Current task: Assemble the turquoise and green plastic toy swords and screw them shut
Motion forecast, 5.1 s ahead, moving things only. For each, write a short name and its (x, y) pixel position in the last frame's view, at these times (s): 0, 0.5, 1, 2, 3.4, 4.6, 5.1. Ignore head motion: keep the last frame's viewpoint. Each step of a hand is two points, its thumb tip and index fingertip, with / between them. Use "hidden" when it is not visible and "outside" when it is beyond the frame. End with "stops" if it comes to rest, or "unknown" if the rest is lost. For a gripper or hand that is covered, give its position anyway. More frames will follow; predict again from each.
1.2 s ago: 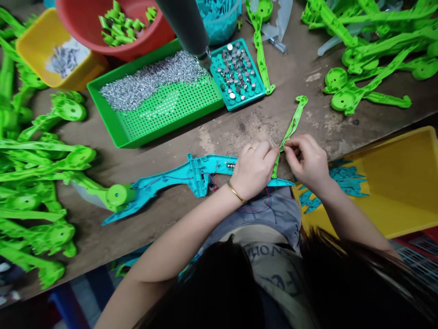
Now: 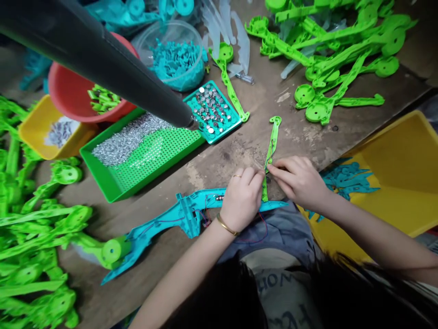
right hand: (275, 178)/(267, 170) (276, 158)/(270, 153) (272, 156)/(273, 154) (273, 167)/(268, 165) (267, 177)/(261, 169) (265, 164)/(263, 162) (268, 151)/(267, 152)

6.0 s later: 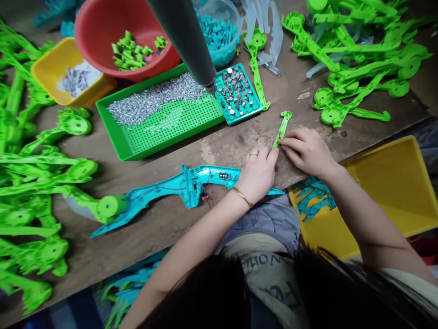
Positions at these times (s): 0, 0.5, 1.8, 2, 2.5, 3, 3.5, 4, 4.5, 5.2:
left hand: (270, 162)/(276, 148) (268, 174)/(263, 172) (270, 164)/(272, 153) (271, 165)/(272, 153) (266, 179)/(258, 174) (261, 184)/(257, 185) (258, 180)/(257, 181) (242, 173)/(244, 173) (234, 182)/(238, 180) (225, 175)/(228, 176)
right hand: (283, 147)/(277, 143) (281, 150)/(277, 147) (280, 146)/(278, 145) (284, 148)/(278, 143) (283, 151)/(278, 147) (272, 162)/(269, 157) (270, 162)/(270, 158) (264, 163)/(269, 159) (256, 172)/(255, 167) (238, 176)/(236, 174)

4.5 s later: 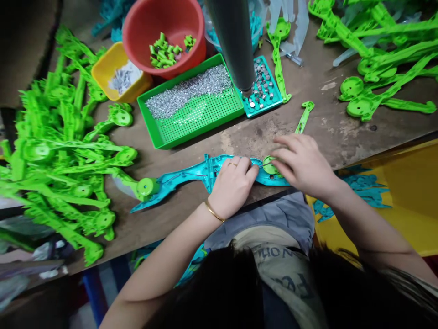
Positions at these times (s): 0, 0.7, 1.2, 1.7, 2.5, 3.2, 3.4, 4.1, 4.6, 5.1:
turquoise toy sword body: (211, 171) (210, 172) (210, 174) (209, 178) (211, 179) (201, 186) (199, 186) (194, 182) stops
left hand: (251, 172)/(255, 171) (243, 165)/(246, 166) (237, 159)/(248, 167) (239, 158)/(249, 163) (207, 183)/(214, 176) (222, 166)/(225, 165) (224, 158)/(227, 162) (205, 184)/(218, 173) (212, 172)/(217, 170) (211, 177)/(218, 170)
right hand: (274, 163)/(272, 159) (256, 167)/(253, 165) (255, 167)/(254, 168) (254, 174)/(254, 170) (221, 194)/(223, 188) (216, 196)/(218, 191) (213, 199)/(217, 196) (222, 198)/(212, 193) (225, 178)/(212, 178) (225, 159)/(214, 157)

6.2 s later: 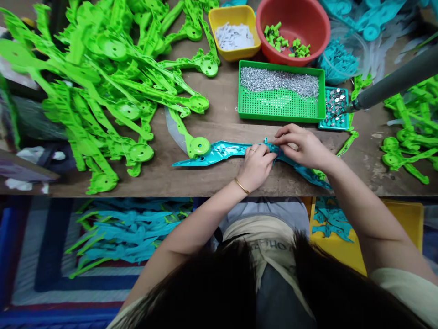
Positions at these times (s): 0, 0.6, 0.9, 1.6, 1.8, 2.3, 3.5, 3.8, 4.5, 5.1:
left hand: (274, 157)/(276, 158) (274, 160)/(277, 156) (274, 157)/(276, 159) (268, 155)/(276, 156) (273, 154)/(280, 152) (280, 160)/(280, 155) (277, 155)/(278, 155) (277, 155)/(278, 155) (275, 154)/(279, 147) (275, 155)/(277, 152)
right hand: (281, 146)/(273, 147) (286, 141)/(279, 141) (287, 148)/(283, 149) (287, 161)/(269, 161) (291, 153)/(280, 149) (292, 142)/(284, 139) (288, 143)/(276, 140) (287, 141)/(282, 140) (285, 145)/(279, 145) (283, 149)/(272, 144)

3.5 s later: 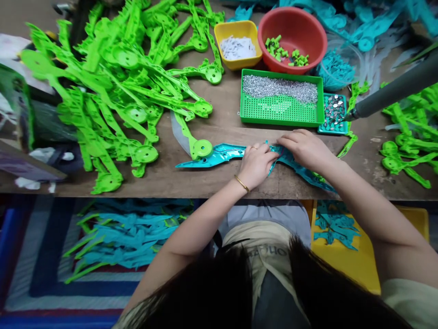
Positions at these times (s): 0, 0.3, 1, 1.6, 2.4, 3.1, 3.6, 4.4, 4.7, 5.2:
right hand: (288, 147)/(276, 143) (287, 144)/(282, 144) (285, 148)/(280, 149) (283, 152)/(272, 147) (280, 151)/(276, 151) (282, 152)/(276, 151) (281, 151)/(275, 150) (278, 151)/(278, 152) (277, 153)/(281, 150) (294, 155)/(294, 152)

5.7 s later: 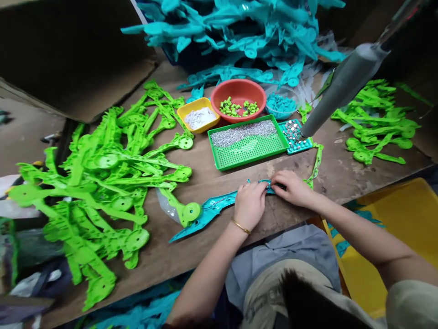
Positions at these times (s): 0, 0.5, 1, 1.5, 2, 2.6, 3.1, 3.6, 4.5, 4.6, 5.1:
left hand: (265, 191)/(268, 188) (265, 195)/(267, 187) (266, 194)/(268, 187) (267, 193)/(268, 187) (266, 194)/(267, 187) (272, 194)/(271, 187) (276, 196)/(278, 184) (276, 188)/(276, 189) (271, 190)/(273, 190) (271, 190)/(273, 188) (270, 194)/(272, 187)
right hand: (272, 188)/(271, 188) (271, 186)/(271, 188) (272, 186)/(273, 188) (272, 185)/(273, 186) (275, 184)/(273, 183) (283, 186)/(283, 187) (286, 186)/(282, 187) (287, 189)/(283, 186) (289, 192)/(277, 186) (289, 192)/(276, 186) (283, 190)/(275, 187)

